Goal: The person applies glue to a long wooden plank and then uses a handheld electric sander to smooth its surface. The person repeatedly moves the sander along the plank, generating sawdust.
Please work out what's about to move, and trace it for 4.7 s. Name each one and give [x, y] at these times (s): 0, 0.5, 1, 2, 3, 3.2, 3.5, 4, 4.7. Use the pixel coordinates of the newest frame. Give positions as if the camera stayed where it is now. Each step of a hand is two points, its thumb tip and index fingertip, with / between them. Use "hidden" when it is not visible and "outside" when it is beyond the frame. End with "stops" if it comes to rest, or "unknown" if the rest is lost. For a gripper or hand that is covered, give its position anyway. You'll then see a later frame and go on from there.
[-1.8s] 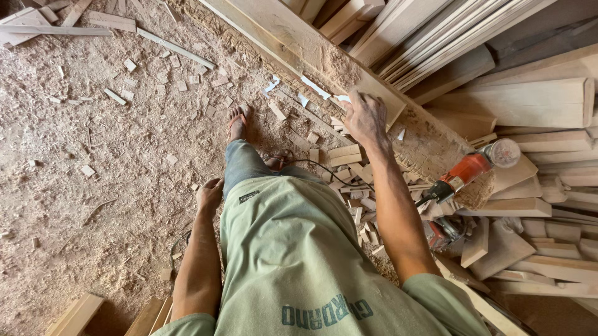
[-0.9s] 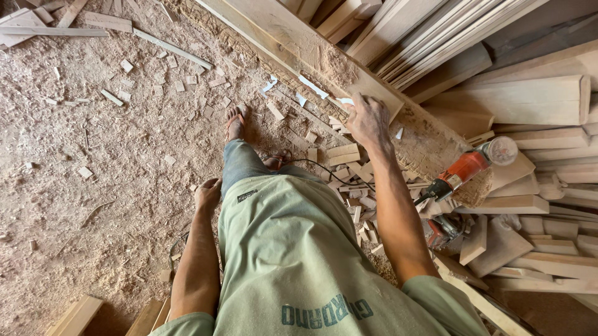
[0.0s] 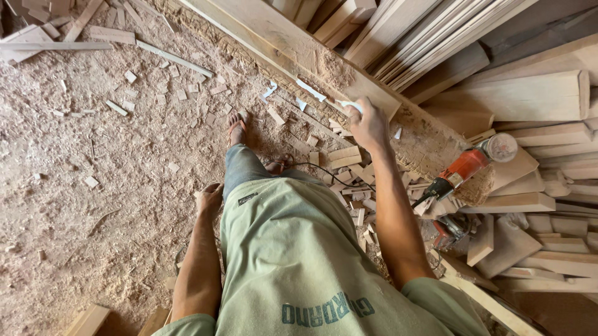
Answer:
small white glue bottle: [354, 106] [386, 117] [414, 113] [394, 81] [386, 71] stops
white paper strip with orange patch: [311, 90] [311, 90] [311, 90] [310, 74] [291, 70] [292, 71] [293, 72] [293, 75] [307, 76]
left hand: [223, 184]/[220, 185] [228, 161]/[228, 158] [286, 101]/[287, 110] [291, 75]/[292, 81] [288, 81]/[293, 81] [290, 83]/[295, 84] [291, 87]/[293, 88] [287, 92]/[290, 93] [299, 87]/[300, 88]
right hand: [352, 110]/[352, 109] [378, 122]/[375, 120] [406, 107]/[403, 104] [386, 77]/[385, 75] [378, 67]/[376, 69] stops

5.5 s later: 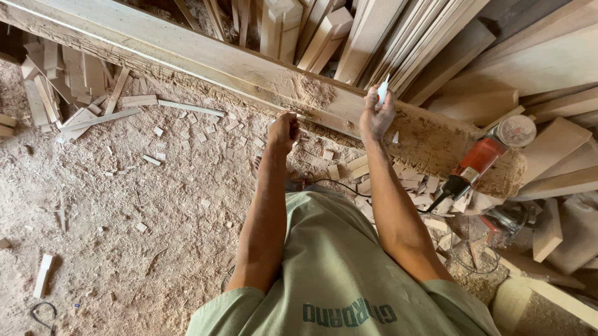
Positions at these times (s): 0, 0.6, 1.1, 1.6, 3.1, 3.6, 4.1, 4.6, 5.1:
small white glue bottle: [382, 91] [384, 93] [383, 94] [383, 95] [410, 170] [415, 198] [451, 258] [479, 286] [455, 227]
white paper strip with orange patch: [299, 116] [233, 169] [177, 214] stops
small heap of sawdust: [316, 91] [316, 91] [316, 91] [316, 91] [316, 91] [360, 124] hidden hidden hidden
left hand: [295, 115]/[294, 119] [256, 136]/[260, 138] [305, 118]/[307, 124] [304, 121]/[307, 125] [270, 127]/[276, 79] [368, 131]/[369, 110] [391, 92]/[376, 106] [515, 172]/[499, 174] [287, 121]/[291, 96]
right hand: [375, 89]/[375, 87] [375, 91]/[376, 88] [374, 92]/[375, 89] [374, 93]/[374, 91] [405, 162]/[405, 160] [411, 189]/[409, 188] [448, 248]/[442, 246] [477, 277]/[470, 274] [451, 219]/[445, 218]

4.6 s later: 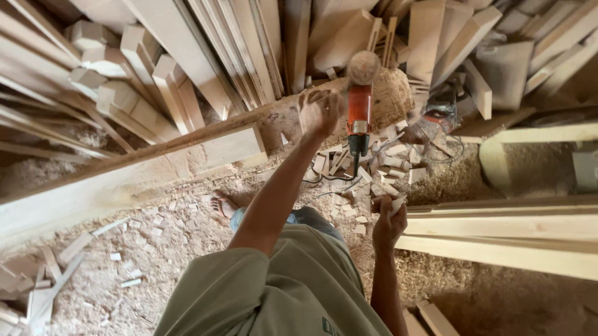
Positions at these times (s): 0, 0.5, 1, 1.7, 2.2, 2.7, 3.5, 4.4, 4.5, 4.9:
small white glue bottle: [396, 204] [341, 169] [267, 171] [251, 175] [208, 180] [177, 201] [114, 209] [46, 166] stops
long pale wooden plank: [131, 184] [131, 184] [101, 196] [99, 194] [72, 203] [92, 182] [92, 182] outside stops
left hand: [335, 92]/[334, 99] [127, 193]/[111, 171] [102, 221]/[86, 172] [87, 205]/[95, 182] [118, 196]/[99, 179] [177, 205]/[178, 196] [118, 208]/[118, 201] [47, 163]/[41, 158] stops
right hand: [389, 198]/[385, 198] [331, 166]/[330, 166] [255, 169]/[256, 164] [242, 175]/[245, 168] [204, 186]/[206, 172] [193, 210]/[184, 198] [299, 133]/[305, 124] [154, 169]/[157, 165] [156, 171]/[155, 166] [157, 178]/[145, 169]

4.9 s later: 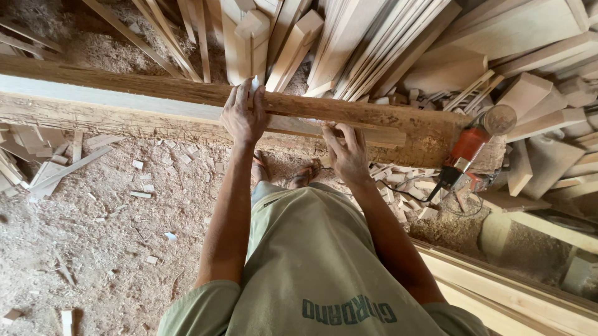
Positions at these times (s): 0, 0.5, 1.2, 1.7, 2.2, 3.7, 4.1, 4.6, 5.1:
small white glue bottle: [255, 85] [255, 85] [253, 83] [254, 82] [256, 83] [257, 82] [258, 82] [258, 79] [315, 154]
long pale wooden plank: [201, 113] [205, 112] [205, 111] [205, 109] [209, 110] [214, 108] [214, 108] [216, 107] [206, 110]
left hand: [259, 86]/[251, 77] [259, 85]/[252, 78] [259, 84]/[251, 76] [260, 82]/[252, 76] [261, 83]/[253, 76] [264, 83]/[255, 75] [266, 83]/[257, 76] [264, 81]/[256, 75] [319, 155]/[317, 147]
right hand: [326, 140]/[326, 129] [323, 142]/[327, 123] [323, 140]/[324, 125] [326, 134]/[324, 114] [324, 138]/[329, 115] [337, 122]/[341, 113] [339, 116]/[344, 119] [340, 114]/[337, 110] [331, 163]/[332, 147]

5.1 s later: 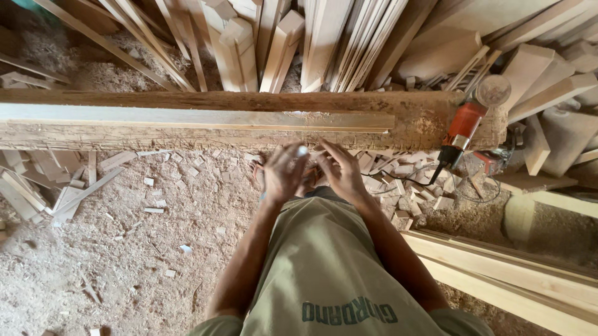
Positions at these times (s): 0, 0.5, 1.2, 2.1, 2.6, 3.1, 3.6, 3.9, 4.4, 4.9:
small white glue bottle: [302, 151] [329, 137] [322, 119] [329, 116] [324, 116] [316, 116] [312, 116] [308, 116] [304, 115] [303, 114]
left hand: [306, 152]/[303, 144] [305, 150]/[307, 134] [241, 130]/[216, 109] [243, 131]/[220, 108] stops
right hand: [320, 159]/[319, 143] [326, 143]/[324, 142] [326, 124]/[332, 120] [335, 120]/[340, 124] [332, 118]/[334, 120] [323, 119]/[326, 120] [322, 119]/[323, 121] [321, 118]/[318, 120] [314, 118]/[315, 120] [319, 116]/[317, 120]

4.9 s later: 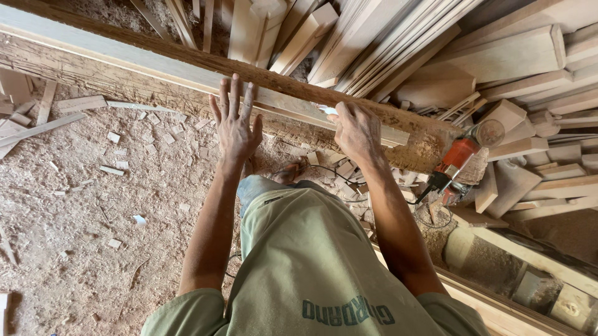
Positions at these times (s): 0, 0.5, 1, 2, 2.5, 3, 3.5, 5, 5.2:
small white glue bottle: [330, 111] [328, 109] [326, 109] [336, 113] [344, 116] [338, 111] [348, 116] [357, 117] [356, 116]
right hand: [344, 117]/[341, 120] [339, 116]/[339, 118] [337, 116]/[336, 116] [348, 122]/[347, 123] [351, 122]/[353, 124] [347, 115]/[347, 118] [357, 123]/[357, 125] [364, 122]/[366, 126] [364, 122]/[365, 126]

